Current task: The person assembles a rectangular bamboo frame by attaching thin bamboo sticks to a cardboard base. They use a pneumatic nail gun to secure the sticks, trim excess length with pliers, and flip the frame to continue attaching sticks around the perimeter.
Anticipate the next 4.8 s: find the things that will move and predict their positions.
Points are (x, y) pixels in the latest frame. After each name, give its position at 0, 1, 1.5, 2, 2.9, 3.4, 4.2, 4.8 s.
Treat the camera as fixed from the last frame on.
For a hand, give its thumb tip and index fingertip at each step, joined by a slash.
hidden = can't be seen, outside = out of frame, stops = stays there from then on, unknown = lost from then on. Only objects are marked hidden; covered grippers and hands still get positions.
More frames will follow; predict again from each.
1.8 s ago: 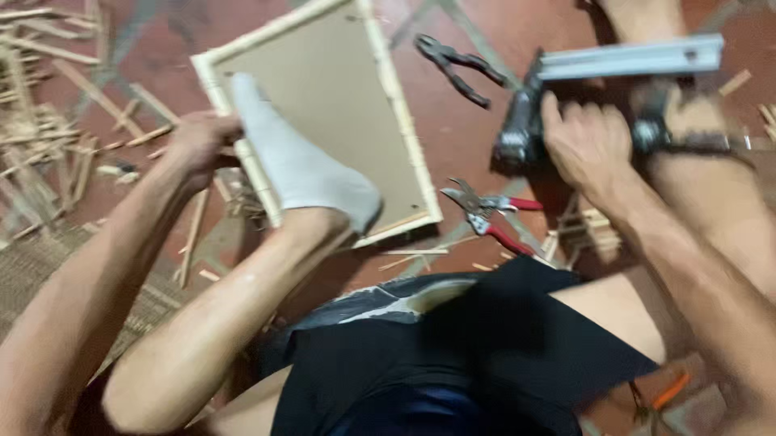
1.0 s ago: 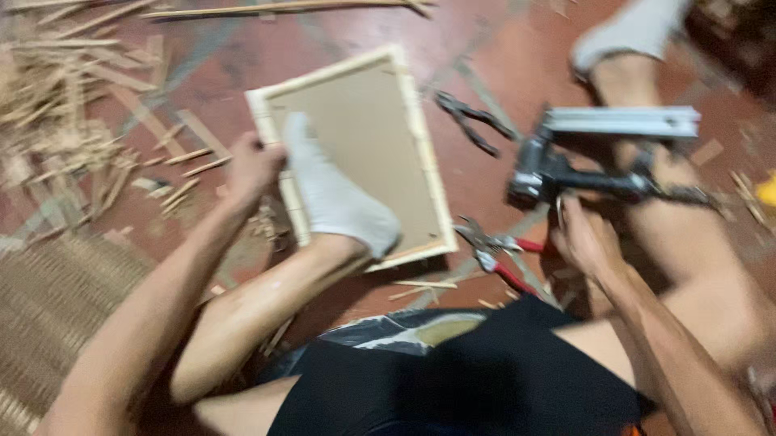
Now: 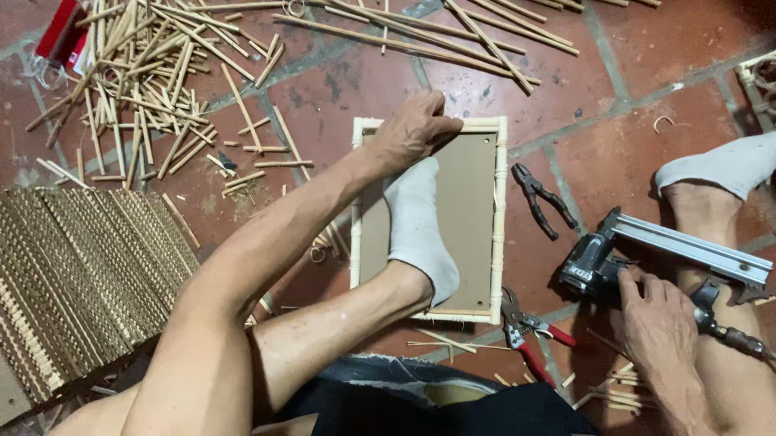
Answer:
black and silver pneumatic nail gun: (637, 269) (548, 191) (540, 187) (516, 191) (472, 183) (447, 178) (417, 176) (568, 231)
left hand: (450, 136)/(458, 128) (450, 140)/(466, 124) (452, 145)/(469, 123) (439, 124)/(449, 103) (406, 82)/(405, 55) (378, 111)/(376, 108) (366, 103)/(376, 106) (369, 100)/(375, 106)
right hand: (621, 304)/(630, 271) (534, 213)/(536, 174) (544, 195)/(542, 188) (510, 208)/(513, 185) (476, 194)/(480, 190) (450, 184)/(451, 178) (415, 182)/(419, 177) (577, 243)/(565, 209)

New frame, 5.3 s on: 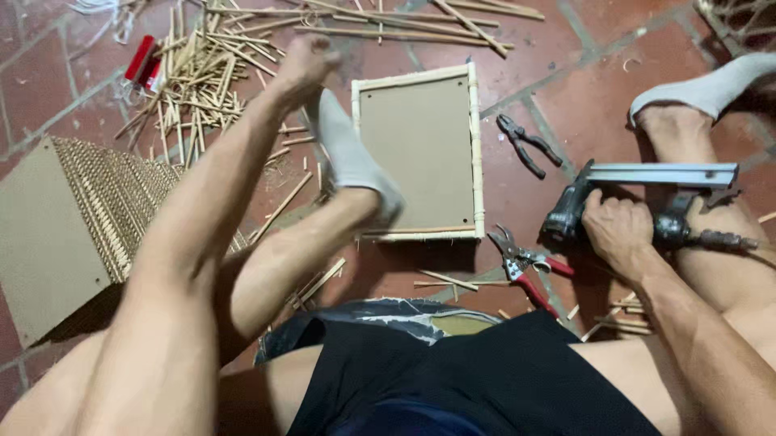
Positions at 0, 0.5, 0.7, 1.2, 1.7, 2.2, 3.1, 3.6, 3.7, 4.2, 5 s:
bamboo frame with cardboard base: (418, 153) (418, 144) (422, 135) (440, 101) (411, 68) (411, 68) (423, 105) (426, 103) (427, 104) (423, 110) (424, 118)
long thin bamboo stick: (323, 138) (323, 138) (323, 138) (313, 157) (366, 102) (386, 68) (413, 85) (419, 82) (420, 86) (442, 84) (436, 89)
long thin bamboo stick: (468, 24) (468, 24) (468, 24) (468, 24) (460, 8) (498, 4) (400, 83) (406, 77) (406, 79) (426, 75) (419, 69)
left hand: (339, 48)/(335, 41) (228, 43)/(225, 47) (262, 117)/(269, 119) (325, 172)/(326, 166) (372, 89)/(373, 84) (407, 56)/(414, 33) (439, 77)/(451, 54) (461, 75)/(476, 58) (460, 75)/(475, 62) (371, 84)/(370, 75) (351, 91)/(349, 84)
right hand: (600, 215)/(604, 196) (483, 148)/(488, 155) (482, 141)/(490, 154) (494, 190)/(496, 200) (506, 41)/(516, 41) (532, 40)/(532, 37) (512, 100)/(518, 86) (511, 90)/(517, 72) (505, 78)/(509, 59) (510, 75)/(515, 66) (571, 127)/(577, 118)

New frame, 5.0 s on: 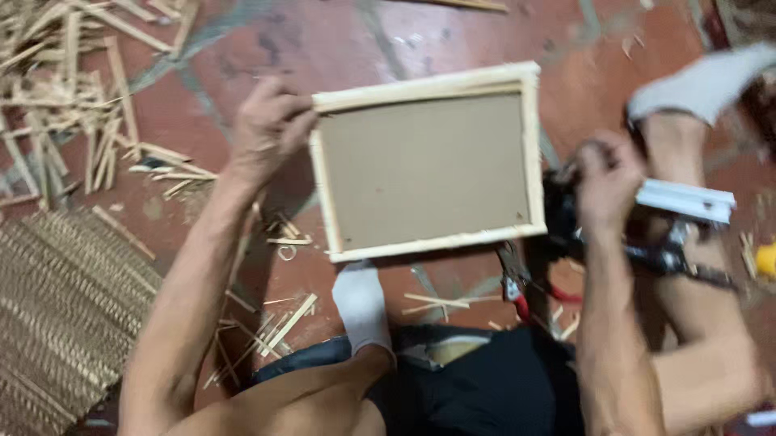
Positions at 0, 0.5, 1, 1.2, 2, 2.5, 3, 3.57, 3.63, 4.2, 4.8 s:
red-handled cutting pliers: (521, 286) (517, 281) (388, 215) (358, 190) (348, 199) (337, 190) (343, 193) (341, 194) (342, 200) (494, 295) (500, 280)
long thin bamboo stick: (418, 92) (417, 90) (424, 91) (421, 93) (411, 97) (408, 98) (409, 104) (434, 96) (456, 83) (444, 119) (415, 102)
long thin bamboo stick: (418, 99) (420, 99) (423, 99) (418, 101) (407, 105) (403, 106) (405, 112) (425, 192) stops
left hand: (312, 114)/(307, 103) (310, 117)/(305, 105) (322, 115)/(313, 111) (321, 121)/(309, 117) (314, 125)/(304, 121) (316, 135)/(308, 131) (317, 143)/(310, 138) (316, 146)/(309, 141) (301, 144)/(297, 136) (452, 137)/(451, 114) (441, 107)/(454, 92)
right hand: (582, 151)/(587, 139) (517, 299)/(530, 262) (384, 249)/(377, 252) (349, 212)/(350, 222) (343, 218)/(339, 221) (334, 224)/(331, 210) (348, 227)/(344, 221) (339, 220)/(336, 209) (342, 228)/(341, 222) (504, 319)/(509, 280) (520, 231)/(525, 218)

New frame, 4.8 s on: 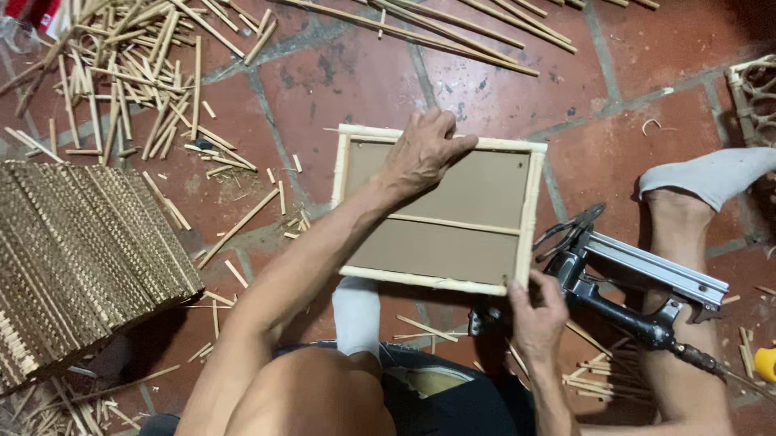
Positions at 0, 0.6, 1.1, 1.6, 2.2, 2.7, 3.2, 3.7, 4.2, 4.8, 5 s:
black and silver pneumatic nail gun: (612, 291) (612, 291) (612, 291) (612, 291) (610, 288) (592, 261) (557, 242) (533, 233) (517, 227) (486, 216) (476, 213)
left hand: (461, 152)/(475, 142) (463, 160)/(479, 154) (474, 152)/(467, 145) (486, 155)/(488, 150) (479, 165)/(500, 162) (481, 169)/(505, 164) (480, 163)/(506, 161) (476, 152)/(476, 139) (409, 147)/(425, 143) (414, 150)/(427, 144) (386, 152)/(399, 138)
right hand: (515, 282)/(523, 271) (521, 165)/(526, 158) (528, 158)/(531, 160) (526, 156)/(529, 155) (584, 315)/(593, 270) (587, 271)/(587, 253) (552, 256)/(552, 236) (529, 247)/(529, 223) (514, 243)/(511, 215) (488, 227)/(483, 204) (474, 228)/(472, 203)

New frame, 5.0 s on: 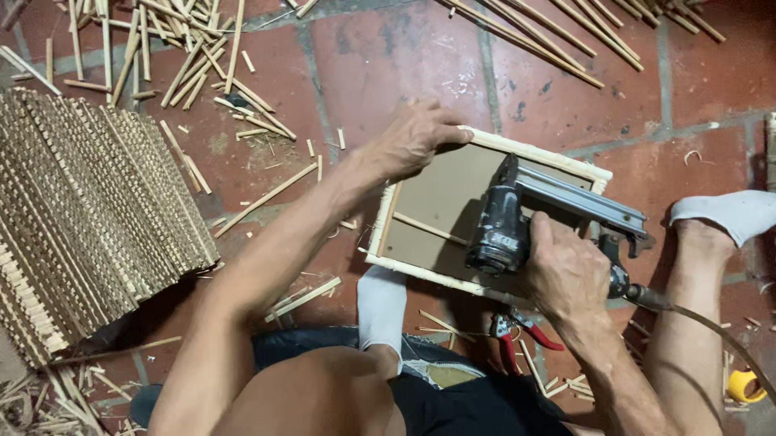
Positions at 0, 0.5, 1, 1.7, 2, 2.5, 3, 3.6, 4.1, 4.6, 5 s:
bamboo frame with cardboard base: (487, 213) (486, 212) (487, 208) (487, 209) (489, 216) (479, 221) (469, 132) (478, 199) (478, 199) (470, 201) (463, 206)
black and silver pneumatic nail gun: (540, 228) (508, 218) (474, 197) (487, 225) (639, 302) (630, 320) (650, 310) stops
long thin bamboo stick: (500, 149) (500, 153) (464, 270) stops
long thin bamboo stick: (455, 237) (455, 237) (455, 237) (455, 237) (455, 237) (455, 237) (658, 175) (485, 166) (480, 142) (474, 136) (463, 142)
left hand: (456, 150)/(472, 139) (444, 133)/(467, 137) (426, 117)/(424, 110) (423, 120)/(423, 115) (419, 107)/(418, 89) (505, 171)/(499, 155) (415, 100)/(422, 90) (448, 272)/(447, 269) (502, 148)/(506, 127) (490, 137)/(493, 131) (486, 146)/(513, 144)
right hand: (538, 243)/(539, 218) (515, 234)/(513, 213) (478, 222)/(478, 200) (489, 240)/(486, 219) (607, 330)/(640, 295) (604, 301)/(624, 292) (648, 264)/(647, 269) (553, 192)/(542, 183) (542, 163)/(540, 148) (573, 138)/(579, 130) (565, 145)/(563, 134)

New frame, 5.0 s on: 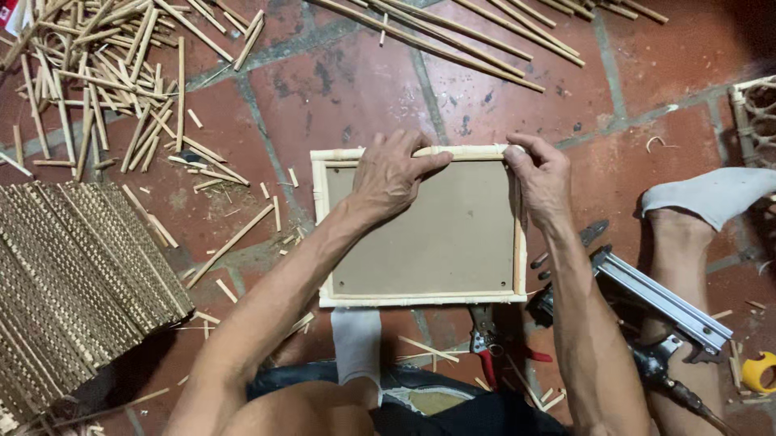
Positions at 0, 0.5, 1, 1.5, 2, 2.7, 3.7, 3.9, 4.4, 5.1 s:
black and silver pneumatic nail gun: (618, 321) (618, 321) (618, 321) (618, 321) (618, 316) (554, 229) (495, 229) (463, 229) (456, 228) (407, 222)
left hand: (423, 166)/(449, 161) (425, 166)/(450, 157) (427, 160)/(454, 148) (434, 159)/(478, 152) (446, 165)/(479, 157) (439, 163)/(477, 151) (426, 145)/(444, 114) (404, 130)/(396, 75) (362, 128)/(353, 97) (351, 145)/(349, 142)
right hand: (511, 151)/(509, 140) (507, 153)/(503, 144) (510, 144)/(507, 133) (507, 149)/(506, 141) (585, 329)/(598, 294) (551, 238)/(550, 222) (506, 242)/(500, 223) (483, 233)/(478, 221) (478, 236)/(468, 214) (436, 230)/(430, 215)

